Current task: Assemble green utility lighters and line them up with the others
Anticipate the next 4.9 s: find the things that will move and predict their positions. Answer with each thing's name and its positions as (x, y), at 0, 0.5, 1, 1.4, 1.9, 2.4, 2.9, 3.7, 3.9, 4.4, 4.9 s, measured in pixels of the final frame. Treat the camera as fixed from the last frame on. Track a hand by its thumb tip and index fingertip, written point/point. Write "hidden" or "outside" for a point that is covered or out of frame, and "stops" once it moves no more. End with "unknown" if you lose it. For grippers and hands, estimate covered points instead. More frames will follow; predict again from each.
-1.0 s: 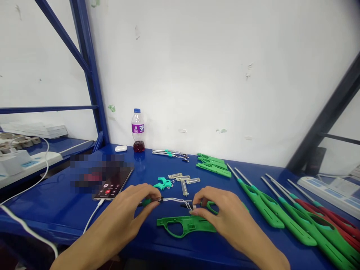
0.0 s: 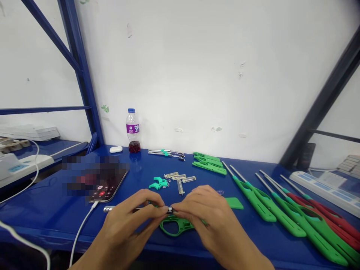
metal lighter barrel with teal collar and wires: (151, 208) (143, 203) (159, 212) (158, 214) (153, 222) (153, 222) (161, 216) (164, 217) (165, 216) (168, 217) (161, 218)
open green lighter casing half: (184, 224) (184, 224) (184, 224) (184, 224) (184, 224) (184, 225) (191, 221) (191, 222) (191, 221) (191, 224) (189, 225)
left hand: (161, 208)/(168, 215) (155, 200)/(162, 203) (169, 209)/(173, 201) (155, 215)/(159, 220) (145, 220)/(147, 227) (146, 219)/(147, 229) (154, 214)/(159, 222) (152, 214)/(174, 213) (153, 214)/(174, 213) (155, 216)/(175, 216) (154, 215)/(171, 220)
right hand: (179, 208)/(170, 214) (174, 211)/(159, 195) (178, 204)/(174, 211) (169, 210)/(166, 215) (160, 220)/(158, 227) (185, 221)/(186, 216) (200, 227)/(196, 215) (199, 226)/(201, 221) (199, 224)/(200, 221) (198, 225)/(199, 229) (196, 222)/(196, 229)

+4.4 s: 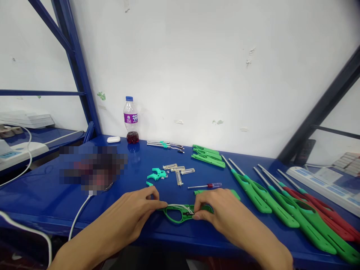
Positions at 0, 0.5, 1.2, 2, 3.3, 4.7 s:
metal lighter barrel with teal collar and wires: (166, 206) (158, 207) (155, 209) (155, 208) (152, 207) (152, 207)
clear plastic fuel tank: (178, 178) (178, 178) (178, 178) (178, 178) (179, 181) (185, 174)
left hand: (153, 206)/(173, 206) (151, 204)/(168, 209) (150, 206)/(165, 213) (153, 207)/(165, 212) (159, 178)/(162, 181) (166, 179)/(163, 180)
right hand: (195, 215)/(196, 219) (193, 212)/(193, 218) (193, 215)/(193, 225) (192, 220)/(188, 223) (192, 188)/(175, 189) (186, 176)/(176, 173)

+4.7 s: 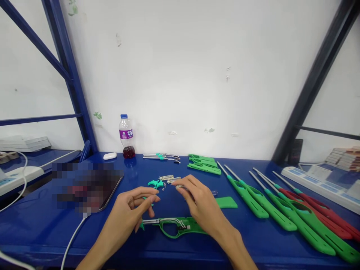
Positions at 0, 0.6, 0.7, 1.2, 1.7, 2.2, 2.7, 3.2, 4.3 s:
clear plastic fuel tank: (178, 185) (170, 202) (170, 202) (167, 200) (167, 199) (168, 199) (167, 201) (165, 204) (169, 206)
tiny white valve ring: (156, 195) (155, 196) (155, 196) (155, 199) (157, 200) (157, 200) (157, 202) (156, 204) (158, 206)
left hand: (160, 192)/(159, 194) (155, 192)/(157, 198) (155, 192)/(157, 197) (156, 194)/(159, 201) (157, 195)/(160, 201) (159, 197)/(158, 204) (160, 200)/(156, 211) (156, 198)/(152, 213) (158, 199)/(150, 219)
right hand: (180, 187)/(171, 185) (159, 208)/(157, 199) (159, 209)/(158, 200) (159, 201)/(156, 200) (160, 198)/(155, 197) (161, 197)/(155, 197) (162, 197)/(155, 200) (160, 198)/(156, 208) (159, 209)/(163, 213)

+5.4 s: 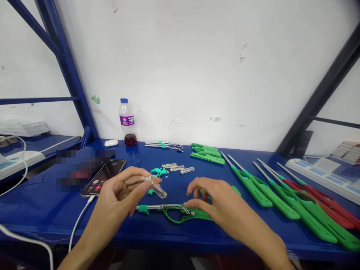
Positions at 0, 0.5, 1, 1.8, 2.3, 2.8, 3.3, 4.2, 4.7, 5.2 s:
metal lighter barrel with teal collar and wires: (148, 208) (148, 208) (148, 208) (148, 208) (146, 205) (154, 204) (144, 206) (142, 199) (143, 199) (130, 197)
open green lighter casing half: (190, 214) (186, 212) (186, 211) (184, 213) (191, 208) (189, 210) (186, 214) (181, 212) (180, 212) (183, 208)
clear plastic fuel tank: (157, 188) (159, 194) (160, 194) (171, 191) (199, 174) (195, 190) (192, 196) (186, 201) (185, 200) (190, 193)
left hand: (155, 177)/(153, 178) (167, 192)/(172, 186) (165, 192)/(175, 188) (172, 188)/(171, 184) (173, 200)/(181, 200) (164, 201)/(171, 201) (158, 203)/(164, 209) (156, 200)/(164, 206) (155, 200)/(164, 206) (171, 199)/(178, 196)
right hand: (183, 202)/(187, 199) (188, 212)/(193, 214) (188, 215)/(193, 215) (172, 195)/(173, 196) (198, 181)/(197, 184) (191, 203)/(200, 201) (188, 203)/(195, 206) (189, 202)/(195, 206) (188, 199)/(191, 207) (184, 193)/(188, 203)

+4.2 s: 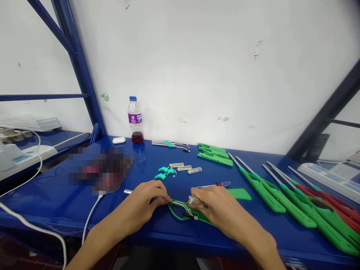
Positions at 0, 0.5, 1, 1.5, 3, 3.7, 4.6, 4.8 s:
metal lighter barrel with teal collar and wires: (154, 198) (155, 198) (144, 195) (147, 194) stops
open green lighter casing half: (192, 213) (191, 213) (193, 209) (199, 209) (202, 212) stops
clear plastic fuel tank: (196, 202) (195, 201) (201, 195) (207, 184) (201, 196) stops
left hand: (165, 199)/(174, 206) (165, 199)/(173, 205) (180, 199)/(188, 197) (181, 193)/(185, 196) (183, 194)/(190, 197) stops
right hand: (199, 203)/(207, 208) (198, 200)/(202, 209) (194, 194)/(199, 204) (207, 184)/(211, 197) (193, 196)/(201, 201) (191, 200)/(204, 204) (192, 201)/(205, 203) (191, 201)/(207, 204)

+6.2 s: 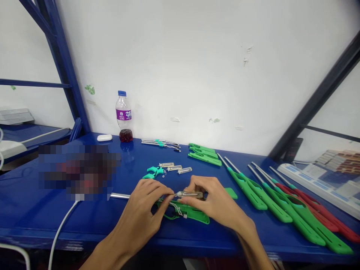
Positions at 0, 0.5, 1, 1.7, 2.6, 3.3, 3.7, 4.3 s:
metal lighter barrel with teal collar and wires: (130, 197) (130, 197) (130, 197) (132, 197) (146, 199) (140, 198) stops
clear plastic fuel tank: (190, 195) (189, 194) (189, 194) (188, 193) (195, 202) (194, 206) stops
left hand: (171, 193)/(176, 197) (170, 194)/(176, 198) (170, 196)/(177, 200) (172, 195)/(177, 197) (155, 196)/(164, 196) (174, 215)/(189, 210) (175, 217)/(189, 213) (173, 216)/(184, 216)
right hand: (179, 199)/(195, 200) (178, 200)/(192, 200) (178, 200)/(192, 201) (176, 194)/(183, 200) (189, 207)/(189, 203) (189, 208)/(193, 209) (189, 211)/(192, 210) (189, 208)/(189, 210)

